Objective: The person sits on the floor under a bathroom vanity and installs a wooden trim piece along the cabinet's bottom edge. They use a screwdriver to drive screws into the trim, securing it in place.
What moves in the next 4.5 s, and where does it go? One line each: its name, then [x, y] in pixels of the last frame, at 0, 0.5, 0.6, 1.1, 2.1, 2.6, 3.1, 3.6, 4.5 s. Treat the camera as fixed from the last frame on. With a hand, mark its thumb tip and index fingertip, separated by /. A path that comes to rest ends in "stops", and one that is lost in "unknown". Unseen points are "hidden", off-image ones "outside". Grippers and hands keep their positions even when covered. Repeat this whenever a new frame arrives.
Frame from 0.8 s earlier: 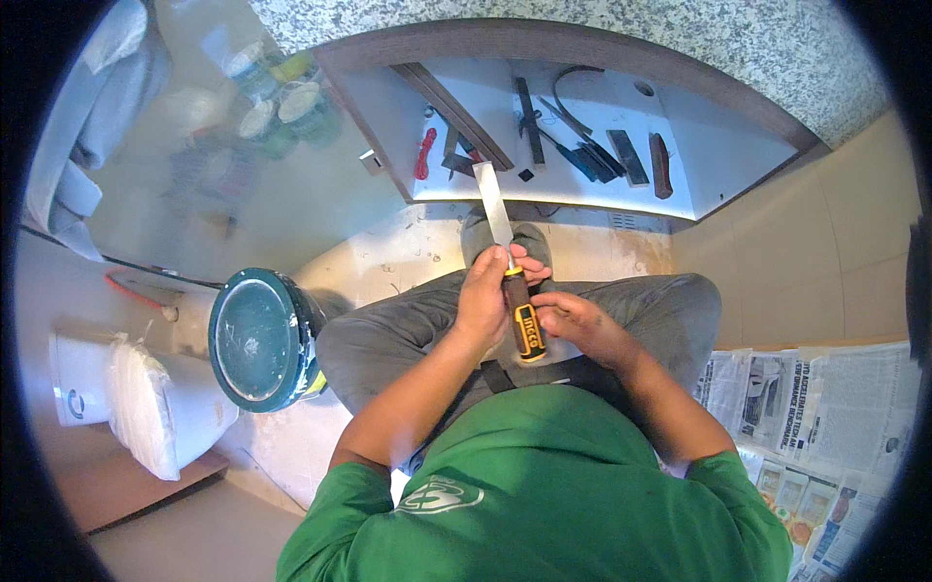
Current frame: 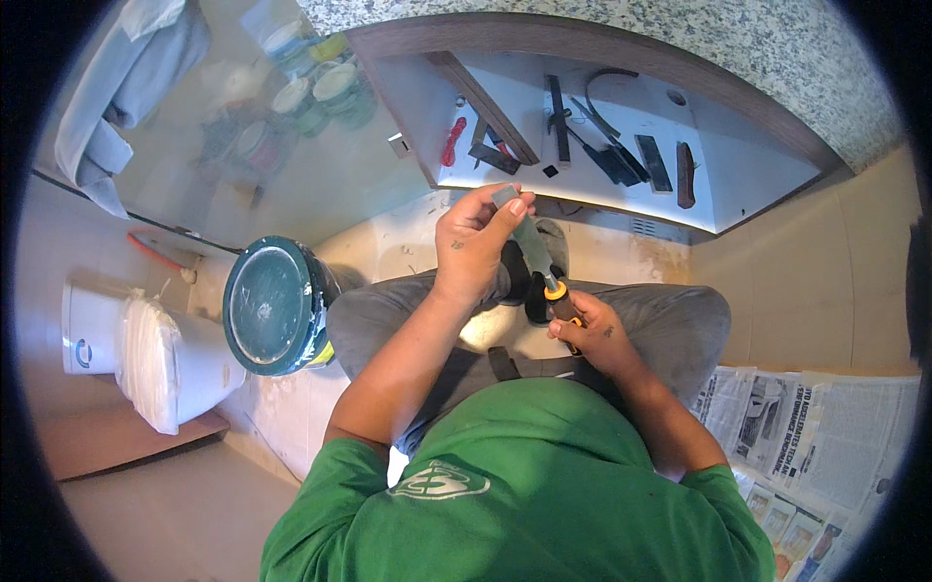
chisel with a black and yellow handle: [545, 271] [545, 273] [544, 274] [545, 272] [556, 276] [556, 280] [594, 234] [580, 229] [590, 219]
left hand: [518, 203]/[519, 189] [509, 202]/[510, 191] [506, 201]/[508, 192] [463, 186]/[476, 197] [526, 199]/[532, 194] [494, 182]/[511, 196] [515, 249]/[521, 253] [550, 239]/[554, 256] [569, 206]/[570, 219]
right hand: [551, 328]/[554, 320] [553, 329]/[558, 320] [553, 329]/[558, 321] [557, 327]/[559, 321] [562, 332]/[565, 328] [564, 335]/[564, 325] [597, 293]/[600, 273] [607, 256]/[607, 235] [610, 232]/[616, 221]

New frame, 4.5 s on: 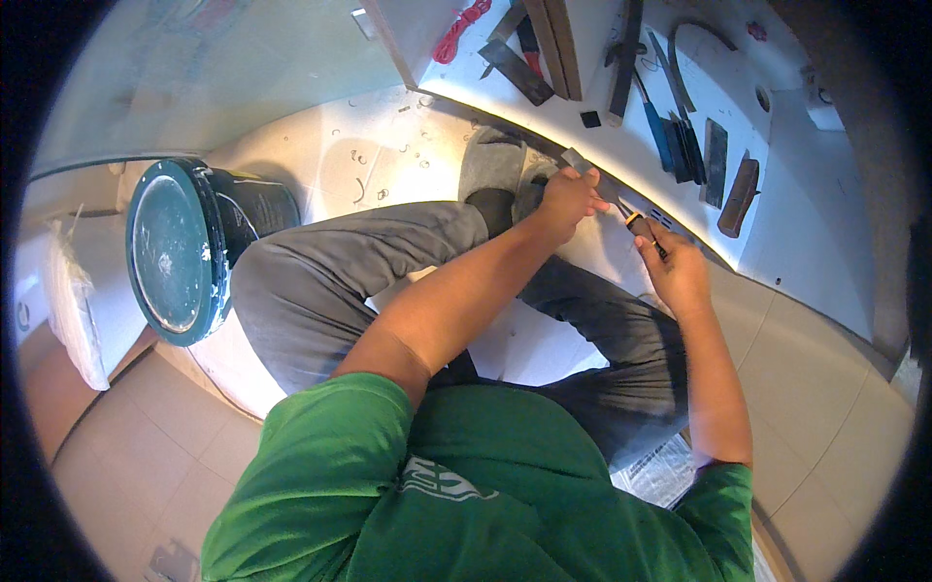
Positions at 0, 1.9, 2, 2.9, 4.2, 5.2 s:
chisel with a black and yellow handle: [617, 202] [644, 204] [644, 204] [626, 189] [614, 187] [597, 178]
left hand: [596, 168]/[589, 183] [612, 170]/[608, 182] [611, 168]/[607, 181] [603, 164]/[602, 175] [593, 165]/[592, 175] [581, 153]/[580, 166]
right hand: [639, 241]/[649, 223] [665, 233]/[675, 226] [662, 229]/[673, 222] [644, 215]/[660, 212] [636, 215]/[651, 210] [624, 206]/[639, 200]

